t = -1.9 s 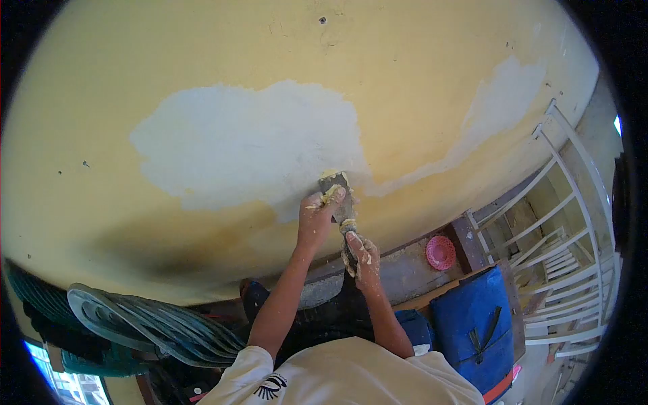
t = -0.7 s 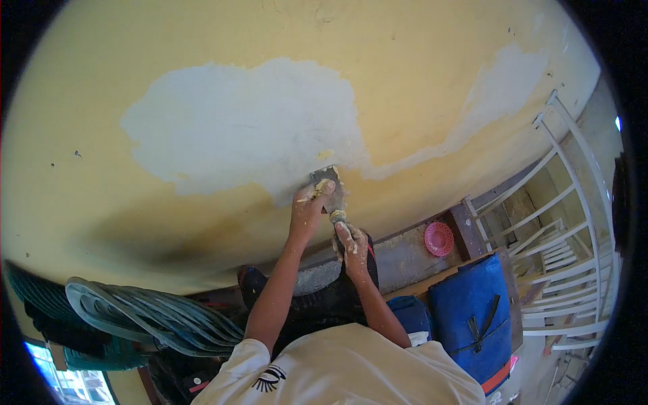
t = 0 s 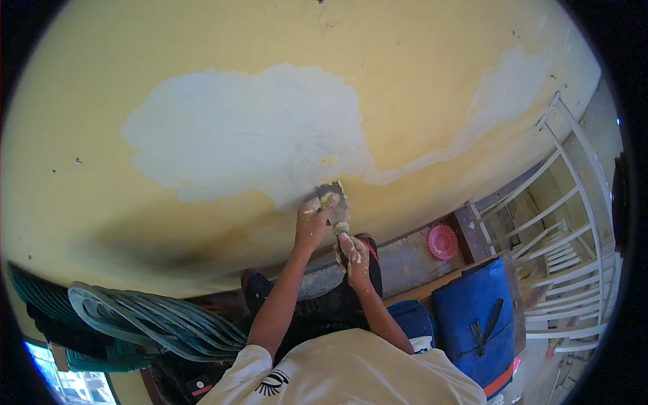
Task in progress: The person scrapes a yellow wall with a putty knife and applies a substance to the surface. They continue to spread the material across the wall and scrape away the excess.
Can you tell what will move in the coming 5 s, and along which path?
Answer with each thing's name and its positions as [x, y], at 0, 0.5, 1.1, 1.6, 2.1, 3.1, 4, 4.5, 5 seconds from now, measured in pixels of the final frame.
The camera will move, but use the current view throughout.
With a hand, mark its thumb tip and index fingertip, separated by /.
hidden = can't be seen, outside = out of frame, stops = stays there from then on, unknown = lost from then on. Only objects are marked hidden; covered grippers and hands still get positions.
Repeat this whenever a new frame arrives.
metal putty knife: [338, 216] [338, 215] [338, 212] [338, 214] [341, 220] [339, 221] [345, 220] [346, 214] [350, 208]
left hand: [336, 197]/[339, 197] [336, 196]/[342, 200] [335, 192]/[340, 192] [337, 196]/[341, 199] [339, 205]/[343, 206] [339, 201]/[342, 204] [343, 202]/[346, 205] [345, 197]/[347, 198] [348, 190]/[353, 191]
right hand: [344, 235]/[339, 248] [343, 235]/[339, 250] [343, 232]/[338, 244] [343, 235]/[338, 248] [346, 237]/[342, 251] [345, 237]/[337, 253] [349, 238]/[343, 252] [352, 233]/[349, 246] [356, 228]/[354, 237]

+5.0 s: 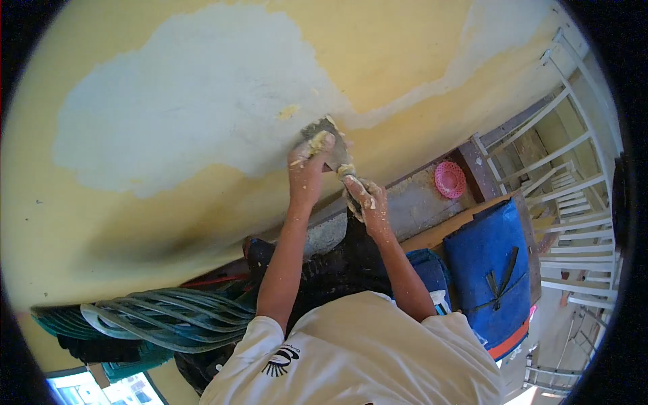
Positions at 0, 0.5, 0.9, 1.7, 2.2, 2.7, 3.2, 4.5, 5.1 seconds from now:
metal putty knife: [338, 158] [339, 138] [409, 219] [380, 168] [395, 150] [380, 147] [354, 146] [343, 138] [343, 156]
left hand: [330, 136]/[338, 136] [325, 115]/[332, 117] [306, 228]/[313, 226] [375, 150]/[381, 160] [384, 136]/[386, 141] [366, 134]/[368, 136] [346, 126]/[346, 130] [332, 112]/[335, 117] [334, 133]/[340, 139]
right hand: [350, 181]/[350, 192] [351, 164]/[352, 174] [408, 226]/[411, 231] [385, 185]/[385, 186] [412, 171]/[406, 162] [394, 169]/[396, 156] [362, 176]/[367, 168] [355, 158]/[356, 178] [352, 178]/[351, 194]

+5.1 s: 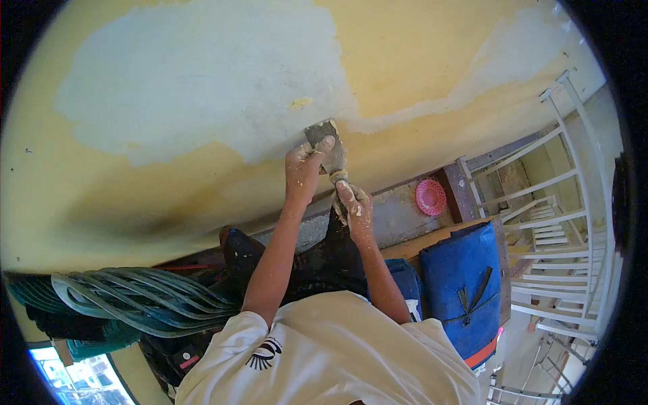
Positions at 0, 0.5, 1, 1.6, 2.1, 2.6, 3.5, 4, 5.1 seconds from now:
left hand: [331, 140]/[335, 146] [325, 131]/[329, 135] [324, 137]/[328, 144] [325, 145]/[328, 149] [325, 147]/[330, 152] [325, 145]/[330, 150] [326, 150]/[330, 158] [324, 147]/[323, 150] [341, 153]/[339, 156]
right hand: [341, 185]/[337, 200] [337, 176]/[334, 189] [336, 180]/[333, 198] [335, 187]/[332, 201] [335, 190]/[336, 194] [337, 189]/[337, 186] [333, 190]/[332, 205] [335, 186]/[330, 199] [345, 186]/[338, 203]

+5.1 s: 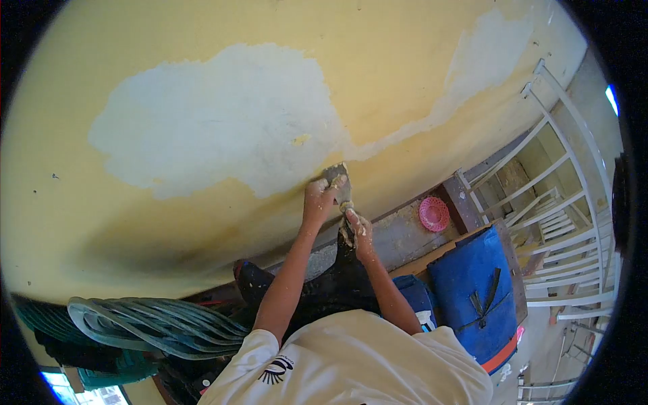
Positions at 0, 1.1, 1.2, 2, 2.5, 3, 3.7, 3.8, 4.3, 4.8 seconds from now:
metal putty knife: [344, 197] [321, 252] [316, 248] [294, 223] stops
left hand: [343, 180]/[341, 183] [287, 262]/[295, 266] [286, 247]/[297, 245] [281, 204]/[289, 200] [276, 205]/[285, 201] [280, 209]/[288, 206] [281, 208]/[290, 206] [282, 208]/[290, 207] [284, 208]/[291, 205] [282, 215]/[290, 216]
right hand: [350, 209]/[345, 226] [332, 260]/[343, 255] [329, 258]/[338, 256] [304, 234]/[303, 242] [298, 234]/[296, 246] [300, 237]/[295, 246] [299, 237]/[299, 249] stops

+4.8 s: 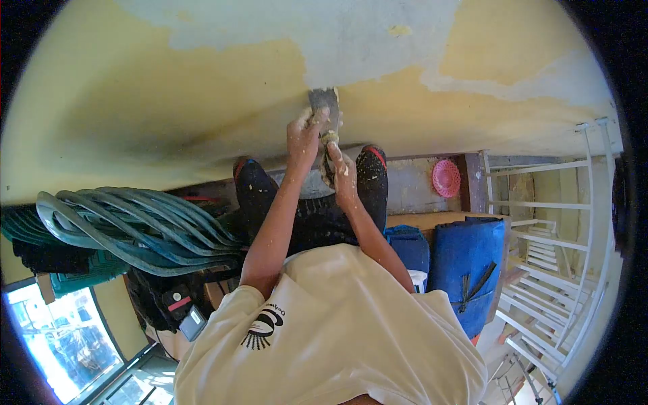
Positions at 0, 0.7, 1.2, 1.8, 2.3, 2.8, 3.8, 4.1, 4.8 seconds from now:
metal putty knife: [329, 128] [331, 128] [331, 132] [343, 129] [351, 126] [359, 122] [373, 119] [378, 118] [393, 114]
left hand: [325, 111]/[331, 116] [327, 110]/[331, 117] [328, 114]/[331, 119] [342, 112]/[342, 118] [350, 106]/[353, 113] [359, 103]/[362, 107] [375, 99]/[371, 110] [377, 98]/[375, 108] [394, 98]/[394, 108]
right hand: [333, 148]/[324, 161] [334, 147]/[330, 162] [334, 146]/[326, 160] [346, 143]/[338, 161] [352, 143]/[344, 162] [358, 140]/[352, 159] [371, 142]/[360, 160] [380, 137]/[366, 154] [391, 138]/[379, 153]

